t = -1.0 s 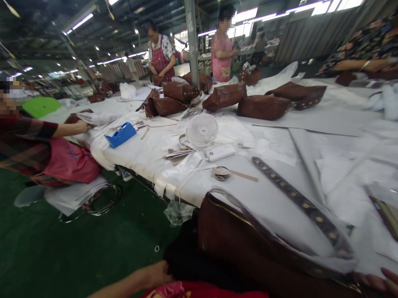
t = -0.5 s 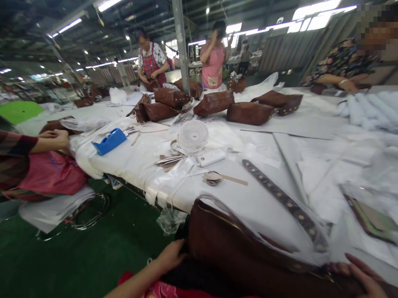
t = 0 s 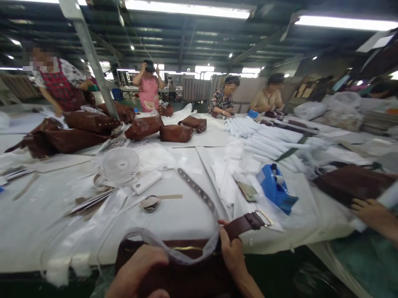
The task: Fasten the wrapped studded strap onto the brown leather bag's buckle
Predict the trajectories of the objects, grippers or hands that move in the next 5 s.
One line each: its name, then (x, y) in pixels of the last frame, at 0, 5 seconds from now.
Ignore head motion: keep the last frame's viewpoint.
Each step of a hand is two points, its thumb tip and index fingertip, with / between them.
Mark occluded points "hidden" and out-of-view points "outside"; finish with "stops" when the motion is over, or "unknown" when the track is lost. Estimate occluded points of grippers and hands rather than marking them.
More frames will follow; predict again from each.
left hand: (163, 291)/(170, 265) (194, 167)/(195, 170)

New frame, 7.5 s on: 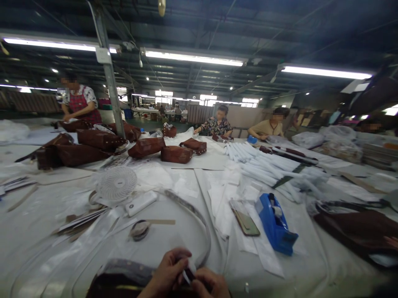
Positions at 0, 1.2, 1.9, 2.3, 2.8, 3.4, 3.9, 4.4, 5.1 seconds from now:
brown leather bag with studded strap: (140, 286) outside outside outside outside outside (154, 294) (154, 292) (151, 291)
small translucent wrapping sleeve: (189, 267) (191, 269) (187, 270) (191, 265) (209, 283) (207, 258) (211, 257) (211, 261) (208, 261)
left hand: (189, 256)/(190, 255) (191, 252)/(184, 264) (187, 252)/(183, 265) (196, 262)/(193, 271) (210, 290)/(212, 297) (209, 274)/(207, 281) (211, 271)/(211, 277) (212, 282)/(216, 289) (208, 275)/(216, 279)

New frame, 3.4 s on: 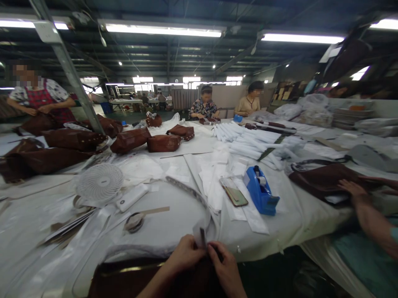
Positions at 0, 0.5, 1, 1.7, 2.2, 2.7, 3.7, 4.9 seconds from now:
brown leather bag with studded strap: (152, 280) (155, 276) (154, 274) (151, 274) (149, 271) (148, 270) (146, 275) (150, 274)
small translucent wrapping sleeve: (201, 234) (205, 232) (206, 236) (204, 236) (201, 235) (199, 235) (190, 242) (188, 239)
left hand: (205, 248)/(203, 254) (206, 244)/(207, 249) (208, 254)/(212, 258) (204, 249)/(212, 250) (207, 246)/(210, 251) (201, 246)/(199, 254) (196, 240)/(193, 253) (197, 236)/(194, 252)
right hand: (209, 245)/(205, 243) (211, 248)/(210, 253) (211, 249)/(209, 248) (210, 250)/(209, 241) (207, 246)/(205, 252) (206, 248)/(203, 250) (200, 250)/(198, 252) (201, 250)/(197, 247)

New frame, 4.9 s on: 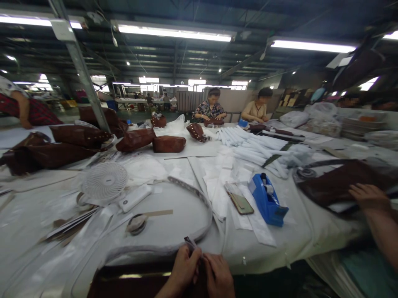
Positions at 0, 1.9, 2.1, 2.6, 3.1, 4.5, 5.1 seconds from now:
small translucent wrapping sleeve: (192, 246) (196, 245) (198, 248) (201, 249) (199, 246) (203, 241) (204, 243)
left hand: (202, 244)/(198, 261) (227, 265)/(225, 255) (199, 247)/(194, 249) (198, 235)/(199, 243) (195, 230)/(195, 242) (206, 253)/(210, 262) (204, 254)/(208, 267)

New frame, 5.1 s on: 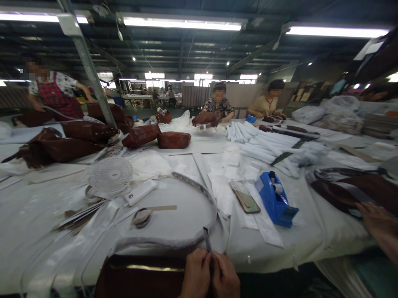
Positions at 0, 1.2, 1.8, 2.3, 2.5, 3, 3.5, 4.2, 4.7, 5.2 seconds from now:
brown leather bag with studded strap: (160, 277) (166, 271) (175, 267) (178, 267) (176, 270) (158, 284) (156, 286) (158, 283) stops
small translucent wrapping sleeve: (208, 241) (218, 248) (218, 247) (217, 247) (217, 250) (216, 246) stops
piece of clear tape: hidden hidden (285, 199) (296, 216) (294, 241) (215, 260) (214, 261) (213, 262) stops
right hand: (215, 259)/(210, 255) (243, 233)/(239, 234) (288, 197)/(292, 207) (299, 215)/(298, 220) (294, 233)/(292, 238) (217, 255)/(217, 267) (215, 252)/(216, 261) (214, 254)/(216, 262) (215, 256)/(218, 266) (218, 257)/(216, 256)

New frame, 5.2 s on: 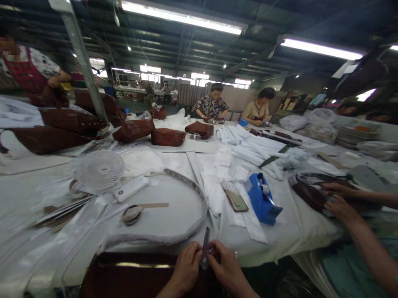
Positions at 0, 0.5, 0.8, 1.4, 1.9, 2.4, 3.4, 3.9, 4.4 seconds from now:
small translucent wrapping sleeve: (206, 243) (203, 240) (203, 240) (210, 249) (215, 249) (211, 240) (209, 239) stops
left hand: (201, 249)/(201, 257) (199, 250)/(201, 253) (199, 250)/(202, 256) (198, 253)/(203, 262) (203, 253)/(209, 255) (204, 265)/(208, 252) (205, 255)/(203, 256) (202, 250)/(201, 256) (202, 253)/(202, 257)
right hand: (209, 252)/(208, 252) (218, 243)/(217, 242) (214, 254)/(213, 245) (206, 247)/(205, 253) (207, 248)/(207, 251) (206, 241)/(206, 243) (204, 242)/(204, 242) (202, 241)/(202, 243) (203, 239)/(202, 249)

